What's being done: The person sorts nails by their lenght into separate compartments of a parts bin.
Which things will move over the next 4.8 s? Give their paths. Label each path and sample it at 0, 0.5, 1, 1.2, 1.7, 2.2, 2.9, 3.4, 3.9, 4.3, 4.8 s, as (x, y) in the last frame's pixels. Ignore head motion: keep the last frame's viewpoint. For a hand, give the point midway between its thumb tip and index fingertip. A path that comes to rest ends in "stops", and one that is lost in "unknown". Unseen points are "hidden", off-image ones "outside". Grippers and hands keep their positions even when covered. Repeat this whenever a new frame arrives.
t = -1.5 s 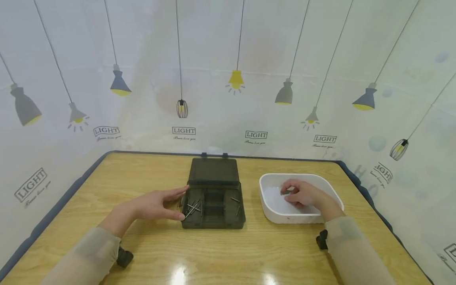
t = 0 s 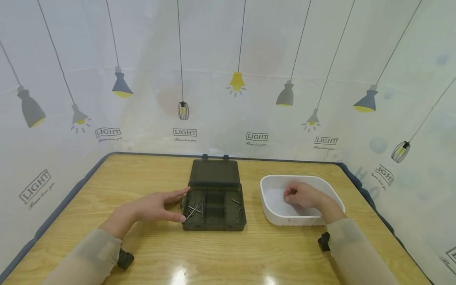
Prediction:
short metal nail: (288, 196) (276, 190) (265, 183) (259, 183) (244, 191) (238, 196) (236, 195) (237, 212) stops
right hand: (283, 197) (272, 188) (261, 183) (256, 183) (245, 185) (239, 189) (236, 191) (259, 182) (283, 185) (287, 190) (286, 194)

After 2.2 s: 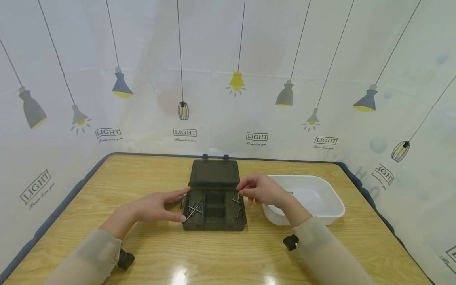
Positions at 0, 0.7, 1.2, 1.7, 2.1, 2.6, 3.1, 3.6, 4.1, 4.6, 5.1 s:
short metal nail: (238, 196) (236, 195) (237, 212) stops
short metal nail: (290, 192) (290, 192) (290, 192) (290, 192) (290, 192) (289, 192) (289, 198) (289, 199) (290, 198) (291, 190) (282, 185)
right hand: (239, 189) (237, 191) (259, 182) (283, 185) (287, 190) (287, 194) (288, 196) (290, 198) (290, 197) (290, 190) (278, 185)

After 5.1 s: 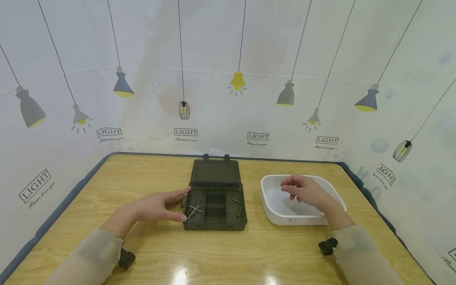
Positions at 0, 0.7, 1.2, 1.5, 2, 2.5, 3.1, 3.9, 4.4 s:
short metal nail: (283, 185) (258, 184) (246, 186) (241, 190) (228, 208) stops
right hand: (279, 185) (255, 184) (243, 186) (240, 189) (238, 192) (240, 175) stops

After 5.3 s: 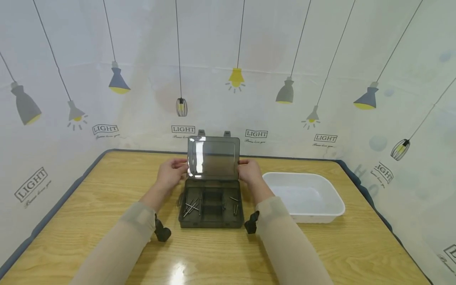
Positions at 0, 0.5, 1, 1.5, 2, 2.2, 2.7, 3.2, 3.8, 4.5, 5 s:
dark translucent hinged lid of parts bin: (213, 158) (213, 158) (213, 170) (212, 180) (212, 187) (212, 189) (211, 195) (211, 198) stops
left hand: (190, 162) (190, 160) (190, 171) (188, 180) (186, 188) (185, 191) (184, 200) (187, 205) (188, 204) (204, 211) (204, 211)
right hand: (238, 165) (239, 160) (241, 172) (242, 181) (242, 192) (241, 196) (240, 204) (239, 211) (238, 210) (221, 212) (221, 214)

